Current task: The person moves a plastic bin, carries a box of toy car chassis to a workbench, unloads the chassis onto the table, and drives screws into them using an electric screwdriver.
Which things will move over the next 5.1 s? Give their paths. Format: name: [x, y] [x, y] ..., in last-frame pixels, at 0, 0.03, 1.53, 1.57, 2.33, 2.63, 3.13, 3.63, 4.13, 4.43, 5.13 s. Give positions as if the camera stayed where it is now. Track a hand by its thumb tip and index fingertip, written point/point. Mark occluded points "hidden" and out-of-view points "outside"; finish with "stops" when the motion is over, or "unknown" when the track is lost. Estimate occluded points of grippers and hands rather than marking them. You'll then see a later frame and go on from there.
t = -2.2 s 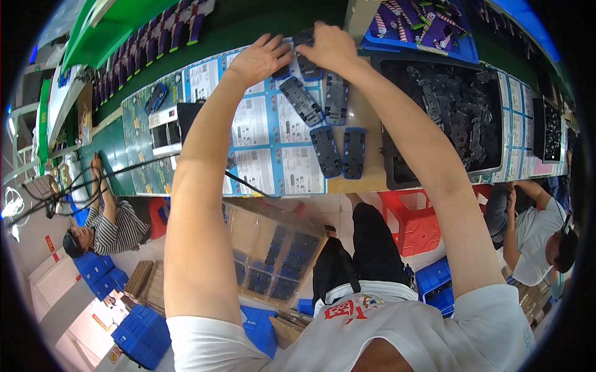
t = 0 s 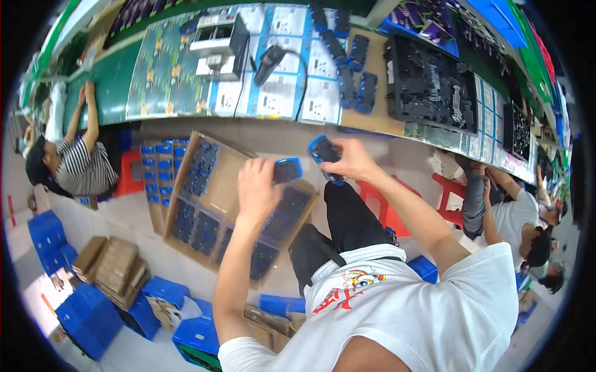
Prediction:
blue and black toy car chassis: [284, 171] [294, 162] hidden hidden hidden hidden hidden hidden hidden hidden hidden
blue and black toy car chassis: [327, 158] [335, 155] [297, 42] [318, 28] hidden hidden hidden hidden hidden hidden hidden
pair of blue toy car chassis: [275, 228] [275, 228] [275, 228] [275, 228] [275, 228] [273, 231] [272, 228] [271, 229] [271, 232] [269, 230] [260, 218]
pair of blue toy car chassis: [292, 202] [292, 202] [292, 202] [292, 202] [286, 204] [295, 205] [293, 203] [289, 202] [287, 209] [288, 209] [299, 184]
left hand: [275, 181]/[275, 163] [283, 171]/[285, 154] [303, 214]/[296, 205] [299, 216]/[292, 209] [283, 223]/[275, 213] [284, 225]/[274, 212] [282, 222]/[273, 209] [281, 223]/[274, 209] [286, 237]/[273, 213] [286, 236]/[269, 213] [273, 231]/[243, 207]
right hand: [324, 165]/[331, 155] [332, 162]/[338, 151] [290, 51]/[303, 37] [295, 47]/[308, 35] [297, 207]/[287, 198] [302, 201]/[283, 195] [303, 198]/[280, 196] [304, 201]/[277, 196] [304, 208]/[276, 200] [305, 208]/[278, 200] [313, 201]/[302, 166]

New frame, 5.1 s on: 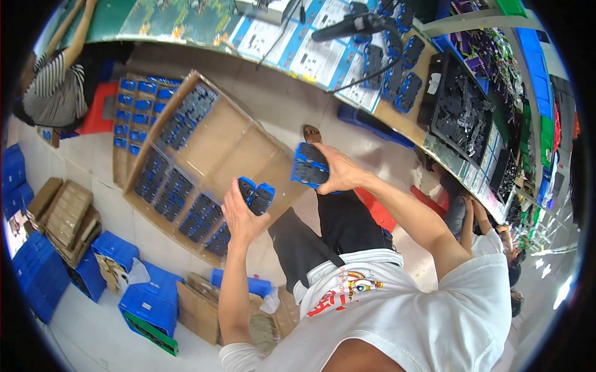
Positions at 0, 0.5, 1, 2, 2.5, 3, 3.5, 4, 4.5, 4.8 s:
shallow cardboard box: [210, 169] [210, 169] [210, 169] [210, 169] [210, 169] [210, 169] [210, 169] [210, 169] [207, 184] [205, 182]
blue and black toy car chassis: hidden [348, 23] [348, 23] [348, 23] [346, 13] [366, 25] [380, 16] hidden hidden hidden
pair of blue toy car chassis: [255, 196] [329, 84] [340, 71] [344, 53] [336, 63] [343, 54] [354, 58] hidden hidden hidden
pair of blue toy car chassis: [311, 166] [416, 144] [439, 118] outside outside stops
left hand: [263, 212]/[234, 178] [291, 100]/[337, 71] [309, 81]/[348, 83] [325, 83]/[344, 71] [320, 76]/[305, 67] [329, 62]/[325, 58] [272, 137]/[261, 127] [244, 227]/[239, 223] [223, 243]/[218, 240] [211, 245]/[208, 241]
right hand: [321, 188]/[316, 146] [408, 174]/[410, 130] [436, 145]/[429, 108] outside [346, 18]/[353, 11] [361, 18]/[365, 17] [402, 51]/[409, 65] [384, 78]/[377, 79] [277, 235]/[282, 223] [284, 215]/[291, 207]

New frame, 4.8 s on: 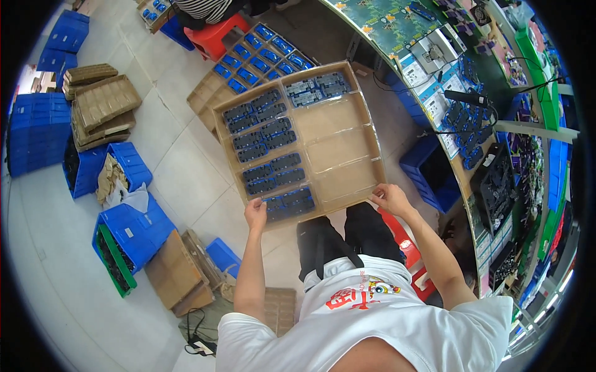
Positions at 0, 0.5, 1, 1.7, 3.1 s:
left hand: [264, 203]/[261, 199] [251, 208]/[250, 208] [259, 197]/[254, 190] [261, 192]/[260, 176] [264, 192]/[256, 166]
right hand: [372, 198]/[376, 196] [383, 208]/[388, 206] [318, 172]/[320, 170] [291, 182]/[285, 169] [294, 185]/[283, 156]

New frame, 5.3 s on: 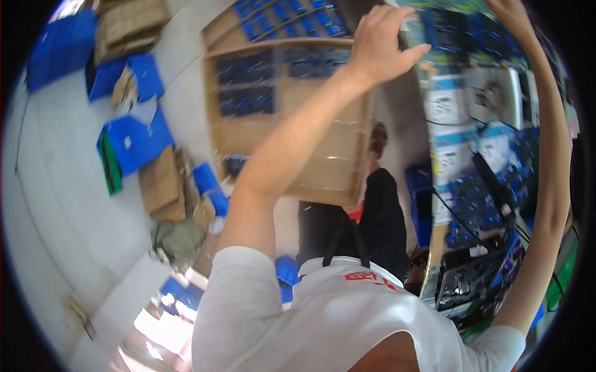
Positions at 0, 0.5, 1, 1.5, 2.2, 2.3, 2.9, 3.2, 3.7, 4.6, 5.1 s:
pair of blue toy car chassis: [237, 167] [240, 170] [240, 170] [240, 170] [247, 180] [248, 181] [243, 188] [227, 184] [259, 159] [461, 153] [466, 148]
pair of blue toy car chassis: hidden [261, 173] [262, 173] [265, 171] [273, 180] [274, 181] [275, 186] [266, 188] [353, 175] [466, 257] [505, 229]
left hand: [421, 47]/[407, 12] [242, 180]/[241, 164] [247, 171]/[248, 158] [245, 168]/[248, 155] [250, 189]/[252, 166] [253, 191]/[254, 168] [248, 200]/[235, 177] [232, 194]/[216, 171] [261, 172]/[249, 135] [448, 167]/[463, 125] [451, 165]/[470, 120]
right hand: outside [268, 185]/[266, 176] [273, 178]/[261, 160] [273, 181]/[260, 158] [279, 191]/[269, 165] [282, 192]/[271, 167] [282, 198]/[267, 172] [274, 203]/[264, 172] [347, 197]/[367, 157] [445, 267]/[479, 256] [499, 226]/[509, 231]

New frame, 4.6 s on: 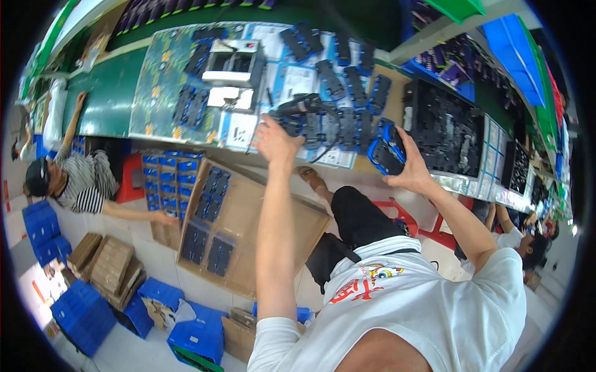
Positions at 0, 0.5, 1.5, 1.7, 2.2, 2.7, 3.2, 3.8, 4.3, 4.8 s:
blue and black toy car chassis: [329, 80] [329, 80] [329, 80] [324, 72] [328, 41] stops
pair of blue toy car chassis: [387, 148] [396, 80] [404, 72] [400, 73] [398, 74] [331, 64] [312, 70] hidden hidden hidden
left hand: [299, 140]/[263, 117] [296, 138]/[256, 112] [386, 123]/[379, 104] [359, 88]/[329, 71] [342, 100]/[330, 77] [361, 126]/[356, 102] [339, 196]/[333, 180] [262, 260]/[254, 254] [228, 265]/[209, 258] [229, 264]/[211, 256]
right hand: [390, 176]/[400, 127] [386, 88]/[406, 70] [393, 87]/[423, 64] [390, 90]/[421, 65] [388, 92]/[417, 70] [320, 82]/[347, 53] [302, 82]/[332, 54] [318, 50]/[345, 31] [246, 246]/[242, 241] [231, 244]/[214, 243]

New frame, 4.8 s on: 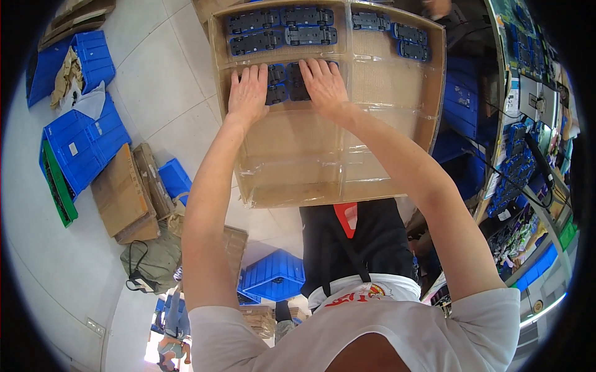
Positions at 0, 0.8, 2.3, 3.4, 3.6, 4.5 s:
pair of blue toy car chassis: [263, 85] [263, 83] [514, 83] [523, 75] stops
pair of blue toy car chassis: [309, 81] [306, 82] [494, 213] [525, 219] [530, 209] [524, 207]
left hand: [265, 103]/[264, 66] [259, 102]/[263, 63] [503, 97]/[509, 62] [530, 100]/[536, 86] [522, 228]/[529, 224] [516, 154]/[528, 128]
right hand: [316, 90]/[304, 62] [312, 103]/[308, 63] [485, 230]/[500, 204] [524, 222]/[529, 218] [530, 210]/[532, 210] [526, 210]/[525, 204]

